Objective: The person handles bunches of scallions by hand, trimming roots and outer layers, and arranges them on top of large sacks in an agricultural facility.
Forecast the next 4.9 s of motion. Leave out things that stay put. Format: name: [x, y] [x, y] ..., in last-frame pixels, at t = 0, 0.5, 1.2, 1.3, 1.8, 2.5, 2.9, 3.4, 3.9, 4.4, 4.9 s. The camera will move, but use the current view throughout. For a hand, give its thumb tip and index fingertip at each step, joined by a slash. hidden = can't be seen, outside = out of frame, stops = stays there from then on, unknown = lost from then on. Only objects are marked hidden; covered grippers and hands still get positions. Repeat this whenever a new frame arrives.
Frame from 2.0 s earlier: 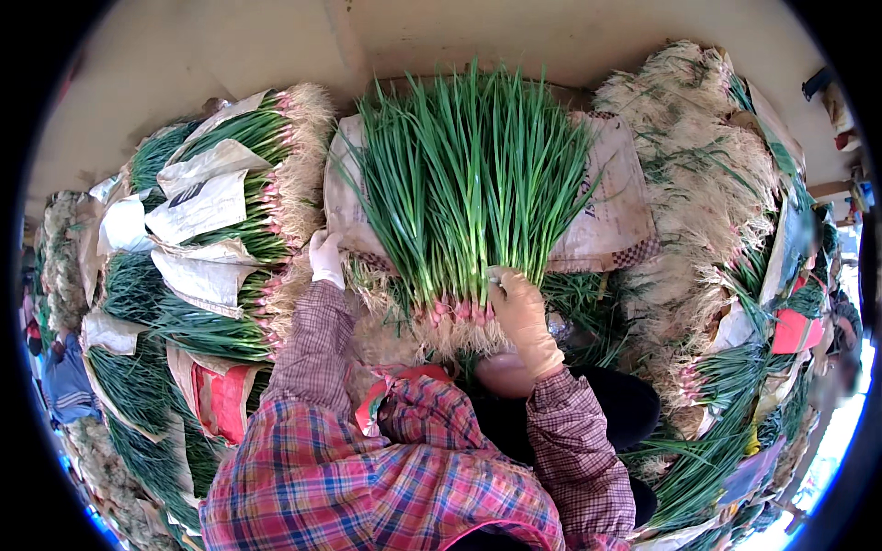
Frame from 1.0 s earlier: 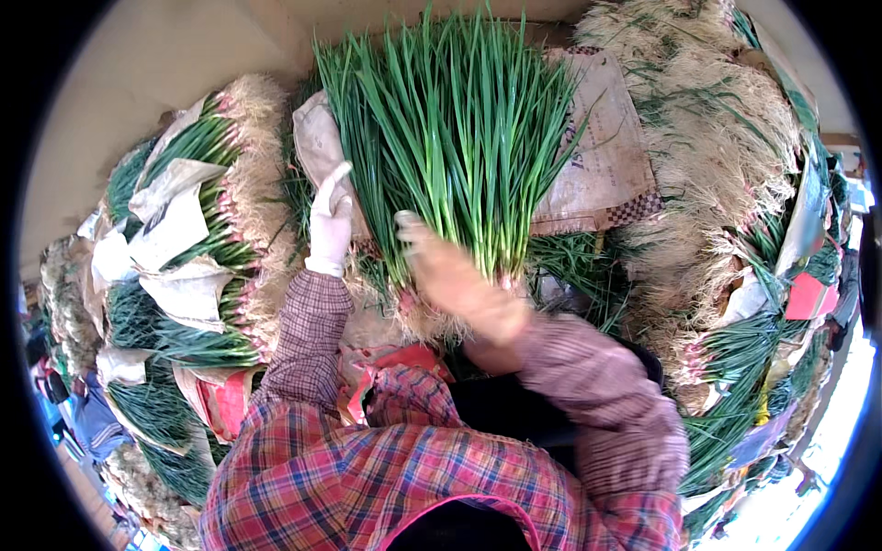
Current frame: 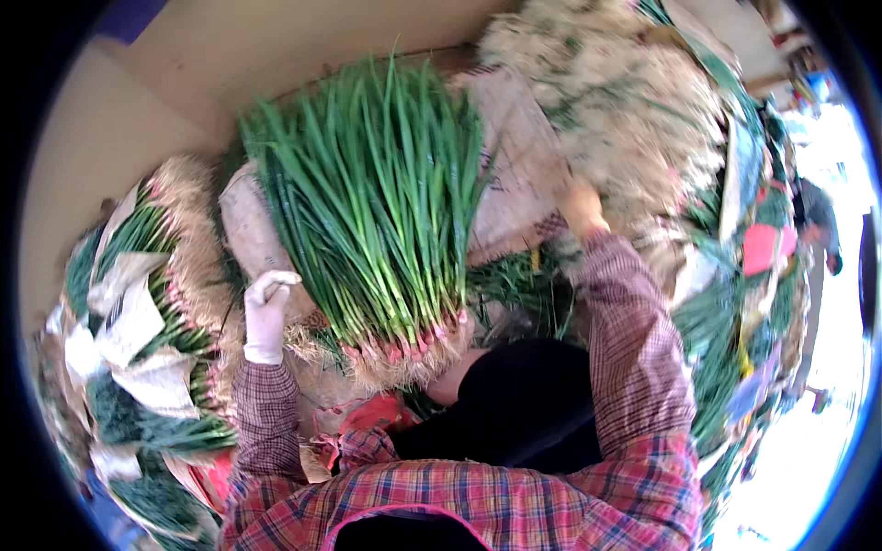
bunch of cleaned pink-bulbed scallions: [379, 220] [353, 247] [355, 264] [366, 278] [369, 309] [359, 519] outside [363, 539] [351, 515] stops
brown printed sack with checkered edge: [503, 165] [398, 164] [346, 161] [380, 181] [349, 221] outside outside outside [318, 517] [328, 511] [321, 511]
red and tan sack: [204, 475] [204, 475] [204, 475] [204, 475] [204, 475] [204, 475] [204, 475] [204, 475] [204, 475] [225, 472] [221, 491]
left hand: [283, 291]/[292, 280] [321, 255]/[335, 255] [332, 204]/[337, 188] [343, 199]/[345, 188] [247, 257]/[282, 202] outside outside outside [351, 526]/[345, 519] [367, 526]/[363, 519] [357, 525]/[353, 520]
right hand: [556, 191]/[559, 186] [421, 247]/[421, 253] [649, 393]/[649, 378] [671, 449]/[672, 438] [663, 416]/[638, 391] [416, 385]/[402, 411] [325, 473]/[323, 479] [299, 476]/[299, 464] [312, 441]/[315, 442] [305, 445]/[310, 445] [262, 461]/[262, 464]

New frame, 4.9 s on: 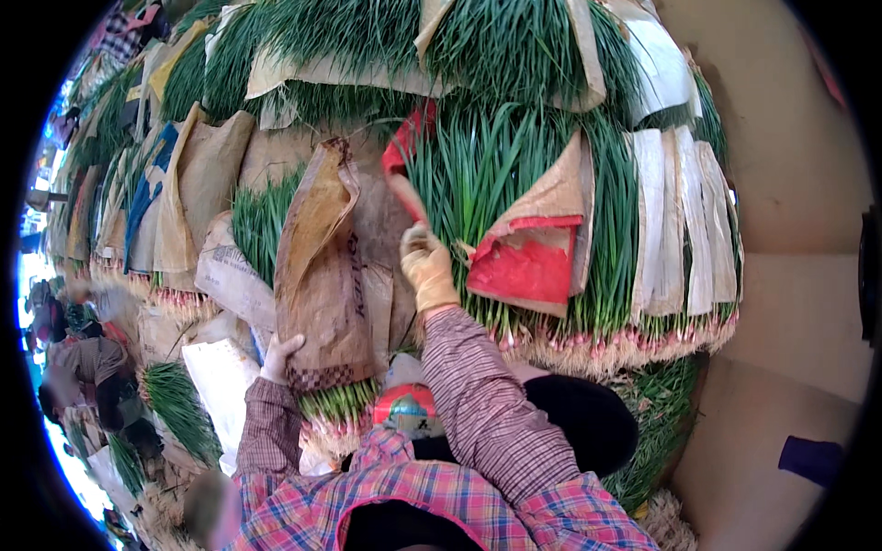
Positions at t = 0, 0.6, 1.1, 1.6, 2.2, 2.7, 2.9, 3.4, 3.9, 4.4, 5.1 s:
bunch of cleaned pink-bulbed scallions: [317, 317] [369, 285] [395, 251] [394, 246] [395, 251] [395, 261] [389, 255] [378, 264] [396, 253] [398, 256] [308, 335]
brown printed sack with checkered edge: [324, 275] [400, 191] [412, 156] [420, 171] [433, 155] [432, 158] [427, 153] [398, 163] [410, 162] [408, 173] [320, 278]
red and tan sack: [531, 248] [548, 253] [529, 247] stops
tan and white sack with blue characters: hidden hidden [266, 295] [266, 295] [266, 295] [285, 378] [273, 373] [239, 330] [239, 330] [239, 330] [210, 372]
left hand: [301, 339]/[299, 319] [333, 226]/[334, 223] [362, 205]/[357, 210] [393, 219]/[371, 212] [318, 270]/[319, 242] [280, 385]/[278, 380] [284, 335]/[274, 315] [340, 241]/[354, 243] [361, 238]/[346, 222] [359, 243]/[354, 230] [181, 351]/[180, 332]
right hand: [431, 227]/[428, 225] [467, 252]/[464, 249] [393, 282]/[431, 243] [357, 255]/[385, 234] [387, 247]/[394, 228] [388, 247]/[395, 233] [382, 243]/[392, 227] [362, 258]/[372, 249] [358, 272]/[377, 251] [604, 345]/[601, 333] [413, 412]/[414, 355]

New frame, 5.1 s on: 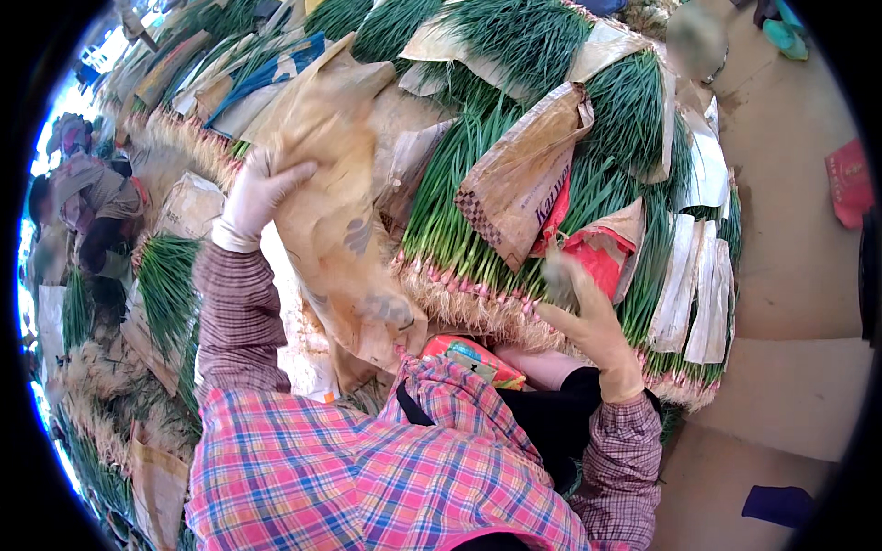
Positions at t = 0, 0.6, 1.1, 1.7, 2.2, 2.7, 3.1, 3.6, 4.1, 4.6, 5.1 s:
tan and white sack with blue characters: [338, 207] [707, 293] [733, 451] [632, 326] [657, 338] stops
armful of loose scallion scraps: hidden hidden hidden [425, 512] [424, 507] [420, 516] [416, 505] [467, 534] [603, 511] [592, 495] [594, 481]
left hand: [313, 173]/[321, 159] [748, 267]/[760, 202] [731, 499]/[757, 486] [706, 277]/[721, 269] [448, 502]/[483, 498] [442, 493]/[476, 494] [444, 500]/[482, 488] [496, 523]/[490, 521] [639, 470]/[640, 465] [621, 426]/[626, 417] [611, 434]/[638, 436]
right hand: [542, 302]/[557, 257] [787, 332]/[841, 255] [762, 510]/[790, 502] [380, 532]/[385, 538] [355, 496]/[360, 497] outside [346, 521]/[345, 518] [460, 535]/[470, 531] outside outside [575, 489]/[581, 492]

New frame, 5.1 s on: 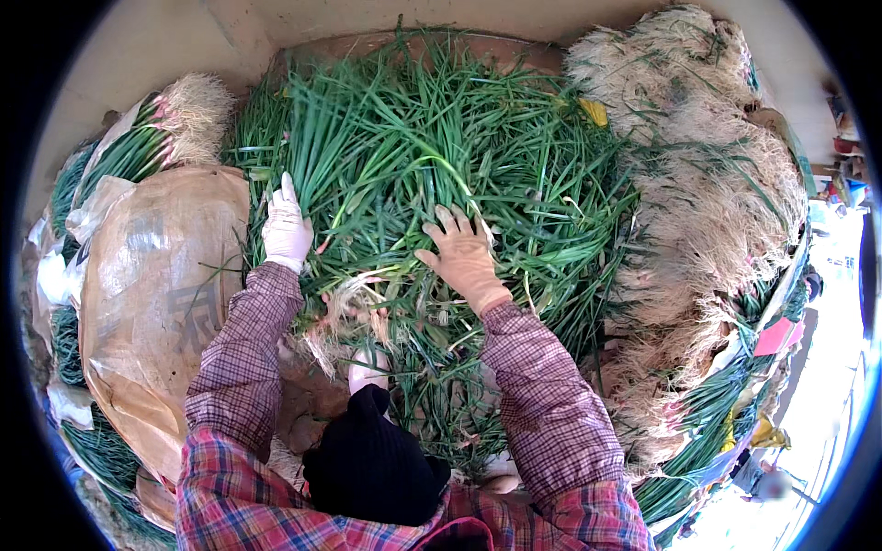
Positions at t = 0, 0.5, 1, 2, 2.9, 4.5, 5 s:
tan and white sack with blue characters: [158, 296] [158, 296] [194, 312] hidden [448, 204] hidden [555, 375]
crumpled white sack: hidden hidden hidden hidden hidden outside [684, 449]
left hand: [308, 217]/[286, 169] [250, 229]/[215, 192] [144, 384]/[147, 372] unknown
right hand: [419, 250]/[426, 221] [515, 360]/[523, 339] [467, 292]/[481, 266] unknown

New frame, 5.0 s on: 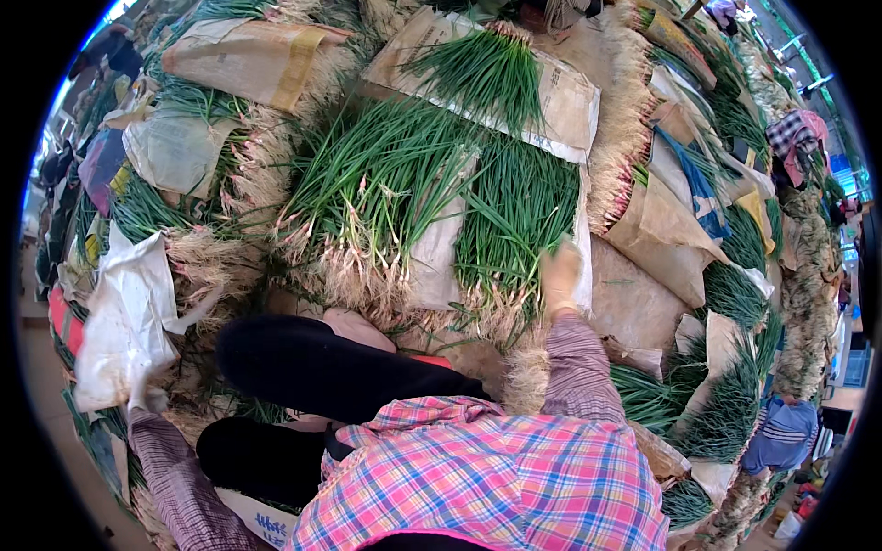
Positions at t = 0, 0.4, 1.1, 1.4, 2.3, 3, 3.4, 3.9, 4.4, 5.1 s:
bunch of thin scallions: [513, 227] [513, 227] [513, 227] [513, 227] [513, 227] [511, 222] [514, 226] [487, 237] [481, 292] [548, 286]
frayed white woven sack: [579, 241] [576, 216] [588, 205] [587, 203] [568, 209] [580, 203] [581, 219] [537, 217] [483, 219] [628, 251]
left hand: [145, 366]/[151, 375] [316, 262]/[319, 270] [411, 285]/[402, 275] [408, 279]/[398, 271] [402, 264]/[396, 262] [443, 258]/[435, 254] [421, 217]/[421, 221] [452, 262]/[451, 255] [286, 210]/[288, 199] [182, 292]/[186, 291]
right hand: [541, 248]/[562, 233] [571, 260]/[563, 237] [601, 258]/[596, 249] [590, 250]/[586, 246] [552, 257]/[550, 251] [566, 248]/[563, 243] [594, 259]/[585, 253] [452, 225]/[450, 239] [477, 236]/[483, 246] [660, 236]/[643, 240]

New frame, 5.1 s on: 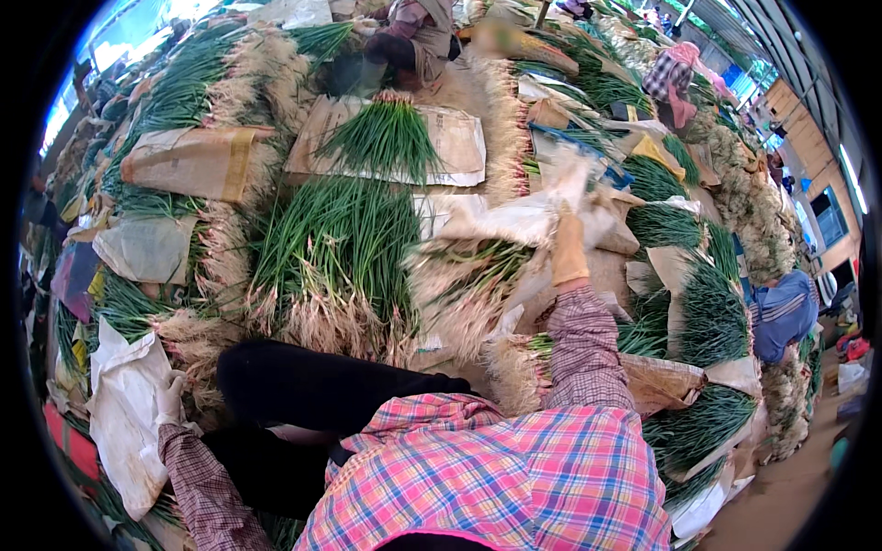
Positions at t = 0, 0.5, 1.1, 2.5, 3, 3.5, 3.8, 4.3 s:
bunch of thin scallions: [482, 275] [549, 240] [534, 252] stops
frayed white woven sack: [531, 220] [592, 231] [582, 254] [591, 248] [580, 256] [586, 290] stops
bunch of untrimmed long scallions: [335, 269] [335, 269] [335, 269] [335, 269] [335, 269] [335, 269] [323, 265] [294, 256]
left hand: [178, 380]/[182, 379] [163, 407]/[166, 407] [150, 416]/[153, 416] [205, 377]/[206, 373] [217, 360]/[217, 360] [228, 366]/[228, 362] [235, 347]/[226, 331] [270, 266]/[255, 279]
right hand: [556, 201]/[545, 212] [605, 227]/[598, 235] [580, 256]/[571, 263] [588, 269]/[587, 266] [594, 270]/[594, 271] [496, 286]/[499, 279] [401, 284]/[414, 295] [417, 274]/[418, 281]

